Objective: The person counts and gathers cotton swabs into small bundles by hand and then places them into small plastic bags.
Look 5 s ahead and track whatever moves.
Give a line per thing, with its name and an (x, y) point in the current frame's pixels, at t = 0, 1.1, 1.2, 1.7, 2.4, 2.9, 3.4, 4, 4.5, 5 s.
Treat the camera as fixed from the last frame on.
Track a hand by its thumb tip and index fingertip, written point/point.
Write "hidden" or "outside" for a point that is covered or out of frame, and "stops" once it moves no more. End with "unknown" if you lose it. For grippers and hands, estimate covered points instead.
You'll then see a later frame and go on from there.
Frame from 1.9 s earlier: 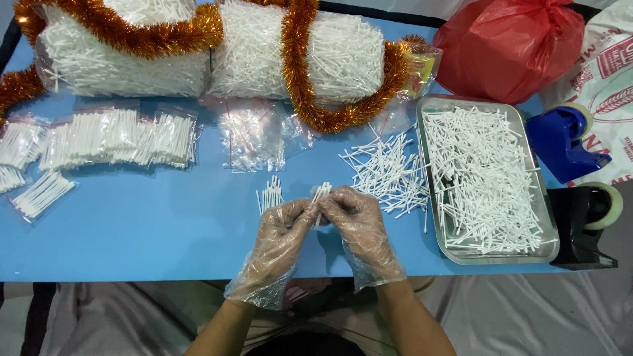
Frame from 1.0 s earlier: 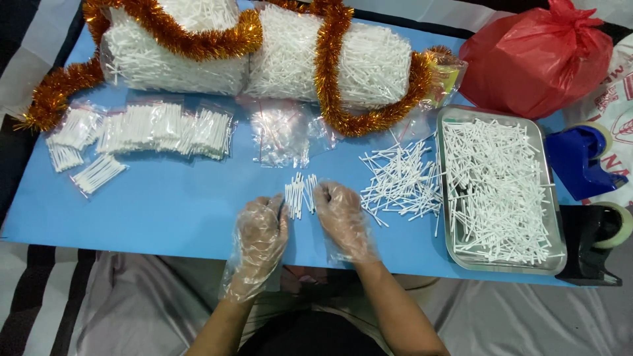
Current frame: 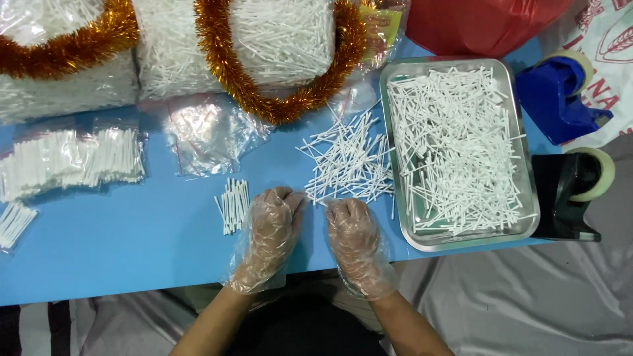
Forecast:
small bunch of white cotton swabs: hidden (319, 223) (317, 232) (288, 220) (291, 199) (311, 189) (298, 206) (272, 216) (257, 208) (240, 208)
left hand: (304, 200)/(301, 200) (315, 226)/(318, 223) (312, 233)/(314, 237) (292, 226)/(293, 231) (292, 199)/(294, 197) (303, 191)/(305, 197) (295, 206)/(306, 212) (269, 223)/(275, 238) (220, 240)/(192, 230) (229, 237)/(207, 212)
right hand: (328, 205)/(332, 210) (321, 218)/(322, 219) (321, 222)/(319, 218) (332, 202)/(334, 202) (331, 196)/(333, 199) (331, 193)/(332, 196) (289, 210)/(296, 201) (269, 214)/(276, 200) (252, 194)/(261, 208) (233, 205)/(237, 202)

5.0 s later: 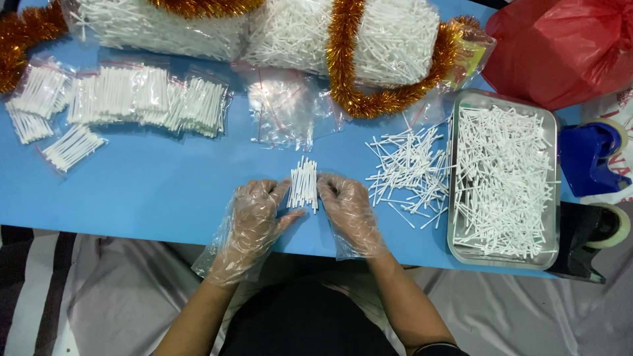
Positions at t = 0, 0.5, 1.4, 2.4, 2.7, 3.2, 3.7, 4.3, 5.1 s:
small clear plastic zip bag: hidden hidden hidden hidden (300, 112) (306, 110) (314, 115) (316, 128) (302, 129)
left hand: (303, 211)/(287, 182) (308, 219)/(293, 190) (277, 146)/(255, 123) (298, 126)/(288, 101) (307, 135)/(305, 103) (296, 99)/(306, 92) (297, 97)/(307, 87) (324, 114)/(326, 81) (285, 84)/(318, 97)
right hand: (318, 181)/(315, 180) (322, 189)/(323, 178) (331, 144)/(330, 131) (336, 133)/(345, 122) (334, 133)/(344, 120) (336, 126)/(345, 106) (330, 124)/(331, 124) (322, 128)/(323, 135) (316, 139)/(315, 130)

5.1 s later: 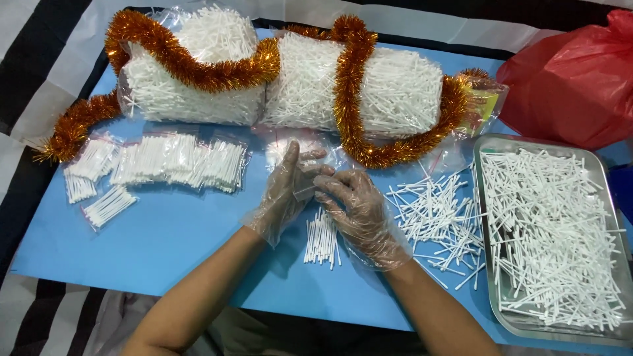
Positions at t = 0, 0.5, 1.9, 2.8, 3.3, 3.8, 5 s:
small clear plastic zip bag: (308, 182) (310, 185) (337, 173) (322, 186) (335, 185) (323, 179) (312, 187)
left hand: (290, 141)/(326, 152) (295, 162)/(321, 151) (328, 179)/(326, 149) (294, 152)/(329, 159) (332, 164)/(343, 164) (320, 158)/(334, 157) (279, 151)/(316, 165)
right hand: (319, 191)/(318, 182) (316, 193)/(317, 187) (351, 178)/(360, 178) (317, 194)/(340, 192) (335, 180)/(346, 190) (319, 204)/(314, 185) (327, 265)/(349, 251)

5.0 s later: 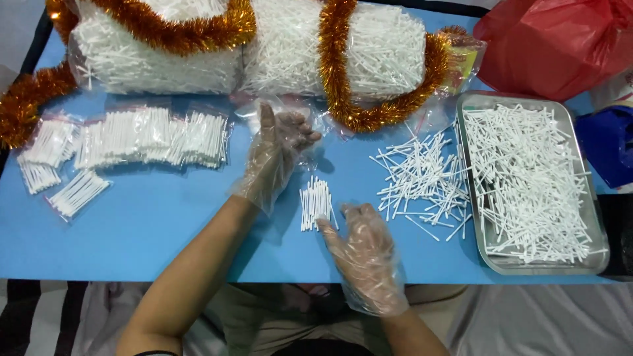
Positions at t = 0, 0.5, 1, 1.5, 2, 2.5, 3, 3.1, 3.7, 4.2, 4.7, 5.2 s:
small bunch of white cotton swabs: hidden (321, 202) (323, 195) (314, 166) (296, 154) (297, 149) (294, 154) (295, 149) (290, 153) (290, 157) (290, 152) (294, 150)
left hand: (262, 108)/(300, 124) (266, 108)/(304, 123) (267, 105)/(306, 122) (260, 108)/(305, 120) (265, 110)/(304, 123) (263, 112)/(296, 124) (260, 110)/(296, 122) (267, 110)/(301, 124) (285, 120)/(306, 120) (281, 123)/(304, 123) (290, 123)/(312, 124) (289, 121)/(313, 125)
right hand: (321, 222)/(340, 208) (321, 217)/(331, 225) (329, 204)/(336, 211) (318, 183)/(320, 196) (307, 168)/(313, 184) (301, 160)/(308, 173) (295, 167)/(301, 169) (293, 165)/(299, 165) (280, 160)/(283, 153) (280, 175)/(283, 156) (280, 159)/(281, 147) (286, 158)/(297, 142)

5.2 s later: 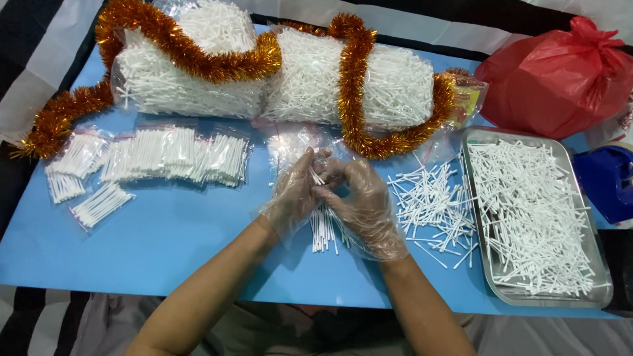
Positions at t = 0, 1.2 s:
left hand: (310, 148)/(332, 153) (323, 155)/(340, 161)
right hand: (310, 184)/(322, 169) (321, 178)/(334, 159)

